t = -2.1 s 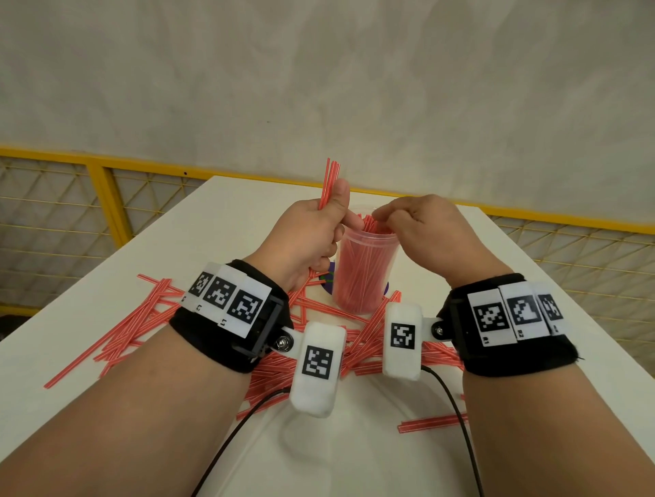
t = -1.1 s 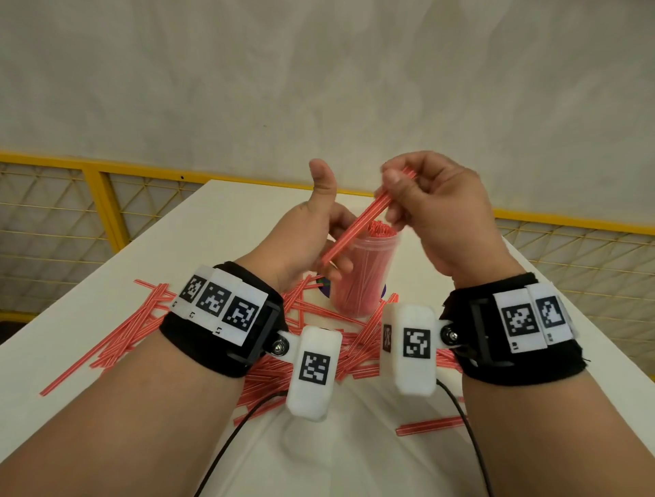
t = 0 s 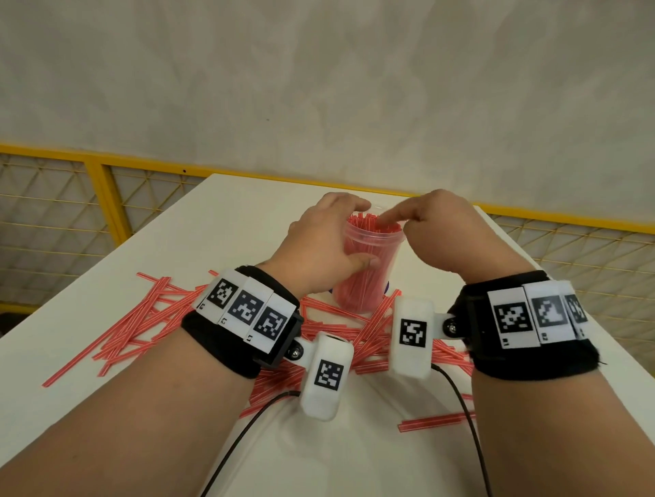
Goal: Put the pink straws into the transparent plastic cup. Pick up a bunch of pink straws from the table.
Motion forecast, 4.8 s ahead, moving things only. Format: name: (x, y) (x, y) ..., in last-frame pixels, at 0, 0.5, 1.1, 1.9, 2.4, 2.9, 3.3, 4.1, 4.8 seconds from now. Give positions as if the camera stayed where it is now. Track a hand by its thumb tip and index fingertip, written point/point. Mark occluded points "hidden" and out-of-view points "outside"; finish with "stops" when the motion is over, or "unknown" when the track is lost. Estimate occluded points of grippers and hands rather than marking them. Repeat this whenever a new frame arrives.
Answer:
large bunch of pink straws: (368, 346) (368, 346) (368, 346) (368, 346) (368, 346) (419, 397) (393, 419) (400, 422) (371, 420)
left hand: (381, 258)/(370, 204) (384, 258)/(379, 211) (417, 388)/(425, 367) (367, 438)/(378, 383) (323, 399)/(370, 380) (362, 453)/(395, 421) (353, 395)/(371, 389) (357, 436)/(382, 397) (332, 394)/(349, 349)
right hand: (415, 223)/(373, 217) (431, 224)/(390, 204) (495, 368)/(474, 324) (490, 425)/(469, 411) (443, 340)/(423, 329) (439, 377)/(414, 349) (428, 354)/(405, 341) (459, 397)/(402, 351) (396, 419)/(386, 351)

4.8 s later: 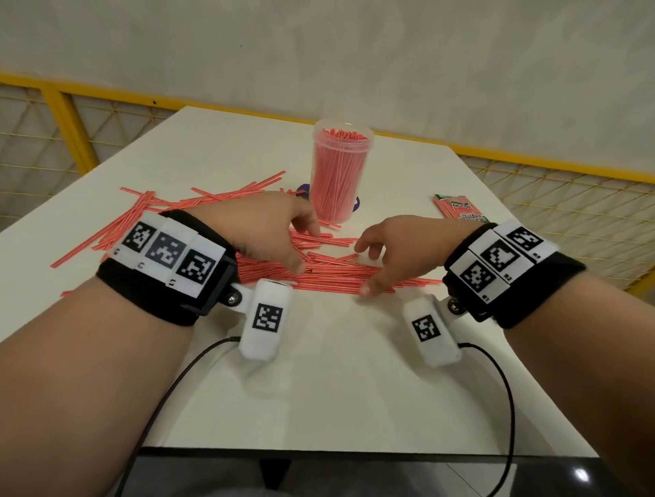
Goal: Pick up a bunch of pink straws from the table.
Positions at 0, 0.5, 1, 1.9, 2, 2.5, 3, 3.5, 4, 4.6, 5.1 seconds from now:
large bunch of pink straws: (336, 274) (325, 274) (327, 278) (321, 284) (318, 284) (346, 289) (358, 293) (351, 300) (338, 298) (346, 298) (365, 302)
left hand: (307, 272)/(321, 237) (304, 270)/(326, 243) (283, 292)/(298, 264) (291, 298)/(308, 268) (292, 296)/(312, 268) (313, 304)/(323, 258) (313, 306)/(339, 272) (307, 324)/(322, 267) (274, 282)/(307, 263) (286, 247)/(313, 257) (320, 295)/(339, 243)
right hand: (358, 291)/(354, 249) (353, 285)/(343, 259) (378, 292)/(359, 264) (340, 309)/(319, 253) (338, 305)/(317, 259) (401, 317)/(376, 254) (400, 310)/(382, 274) (374, 326)/(352, 264) (359, 311)/(329, 254) (369, 303)/(352, 274) (404, 326)/(380, 254)

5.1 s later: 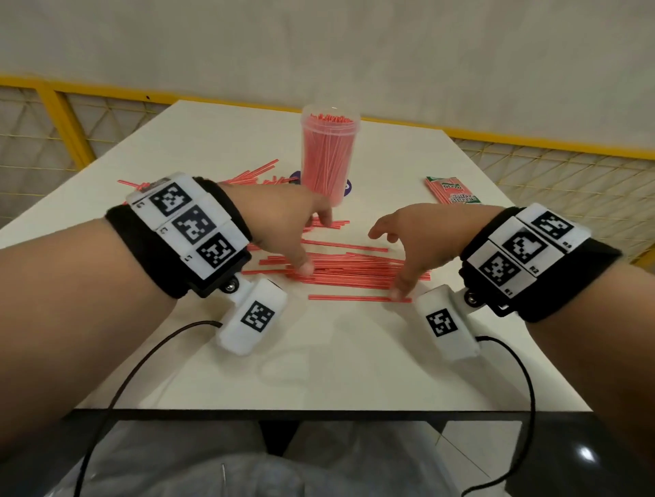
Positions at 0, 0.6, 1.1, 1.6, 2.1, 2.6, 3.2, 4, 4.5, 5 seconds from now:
large bunch of pink straws: (346, 271) (343, 273) (345, 279) (349, 280) (371, 287) (372, 280) (334, 278) (327, 266) stops
left hand: (311, 273)/(329, 224) (272, 278)/(302, 240) (273, 256)/(311, 235) (297, 252)/(334, 228) (358, 329)/(403, 316) (340, 326)/(397, 340) (292, 295)/(312, 239) (304, 273)/(303, 264) (306, 276)/(298, 271) (311, 271)/(293, 271)
right hand: (392, 300)/(369, 234) (400, 297)/(371, 241) (401, 295)/(377, 244) (400, 297)/(376, 246) (412, 262)/(366, 232) (404, 243)/(348, 233) (356, 300)/(336, 230) (345, 272)/(333, 265) stops

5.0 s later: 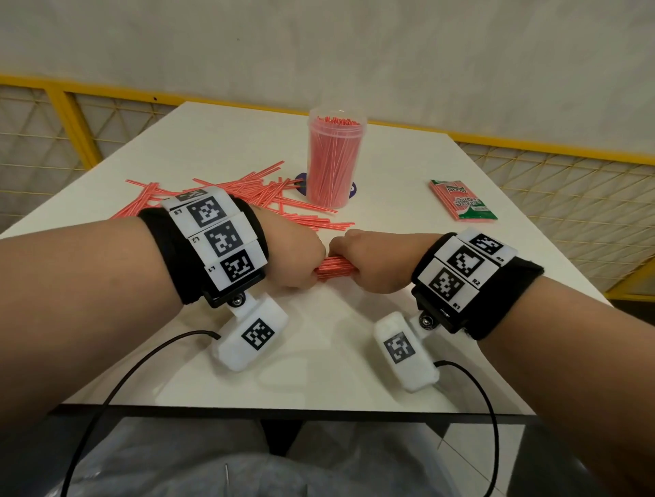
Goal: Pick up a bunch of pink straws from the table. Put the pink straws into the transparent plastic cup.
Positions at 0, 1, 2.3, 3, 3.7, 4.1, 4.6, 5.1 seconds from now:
large bunch of pink straws: (334, 266) (346, 163) (362, 164) (340, 76) (332, 81) (306, 69) (298, 72) (297, 75)
left hand: (316, 272)/(298, 272) (335, 134)/(372, 36) (327, 132)/(306, 162) (347, 92)/(351, 124) (340, 92)/(347, 97) (315, 81)/(321, 92) (308, 77)/(312, 93) (309, 80)/(311, 96)
right hand: (352, 269)/(334, 264) (322, 187)/(318, 173) (353, 140)/(336, 145) (325, 40)/(320, 56) (350, 57)/(357, 53) (392, 41)/(407, 11) (364, 74)/(369, 38) (318, 138)/(318, 115)

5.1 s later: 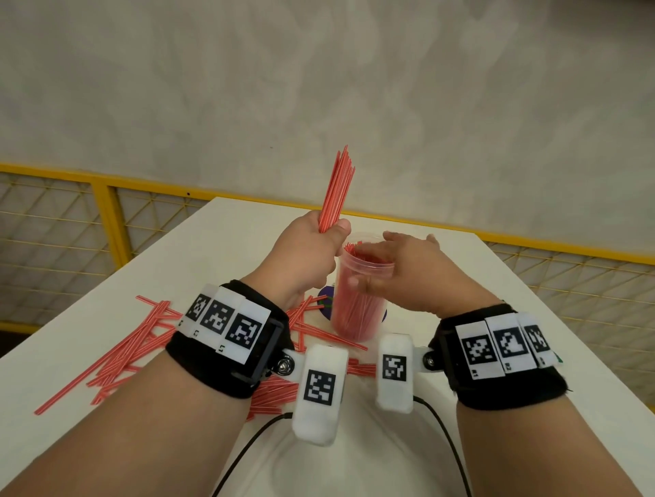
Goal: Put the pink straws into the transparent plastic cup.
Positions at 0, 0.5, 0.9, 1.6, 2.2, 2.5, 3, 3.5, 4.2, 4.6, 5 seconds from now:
large bunch of pink straws: (331, 210) (326, 208) (357, 214) (358, 213) (359, 215) (330, 208) (333, 209) (332, 206) (361, 218) (362, 219) (355, 219)
left hand: (343, 216)/(345, 229) (340, 206)/(343, 219) (374, 230)/(370, 237) (371, 219)/(376, 227) (373, 220)/(378, 225) (341, 211)/(346, 222) (347, 199)/(349, 225) (339, 202)/(352, 221) (368, 217)/(375, 233) (373, 221)/(378, 231) (366, 220)/(373, 226)
right hand: (350, 273)/(349, 243) (346, 262)/(346, 249) (393, 189)/(403, 181) (393, 203)/(401, 182) (395, 200)/(399, 181) (431, 190)/(448, 159) (376, 236)/(363, 234) (372, 241)/(374, 271) (385, 206)/(398, 182) (388, 210)/(398, 187) (394, 202)/(405, 181)

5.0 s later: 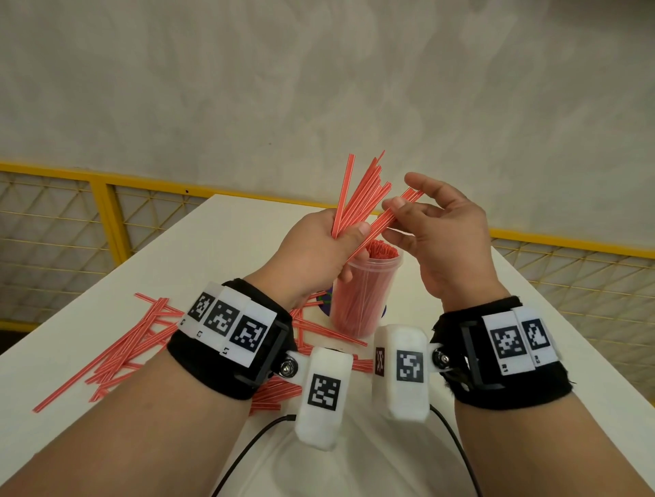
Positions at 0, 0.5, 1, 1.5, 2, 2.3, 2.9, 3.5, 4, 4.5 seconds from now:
large bunch of pink straws: (353, 213) (329, 204) (332, 207) (335, 202) (346, 208) (363, 215) (366, 218) (366, 214) (331, 206) (334, 209)
left hand: (364, 215)/(371, 221) (341, 200)/(346, 216) (346, 197)/(345, 223) (332, 188)/(351, 220) (356, 213)/(357, 227) (374, 225)/(378, 229) (368, 216)/(379, 228) (370, 214)/(378, 220) (338, 205)/(345, 215) (340, 205)/(347, 220)
right hand: (392, 196)/(403, 174) (417, 186)/(432, 166) (408, 187)/(412, 155) (375, 238)/(360, 234) (394, 197)/(392, 185) (386, 195)/(399, 175) (389, 199)/(398, 182) (390, 198)/(396, 178) (430, 184)/(442, 166) (401, 202)/(402, 178)

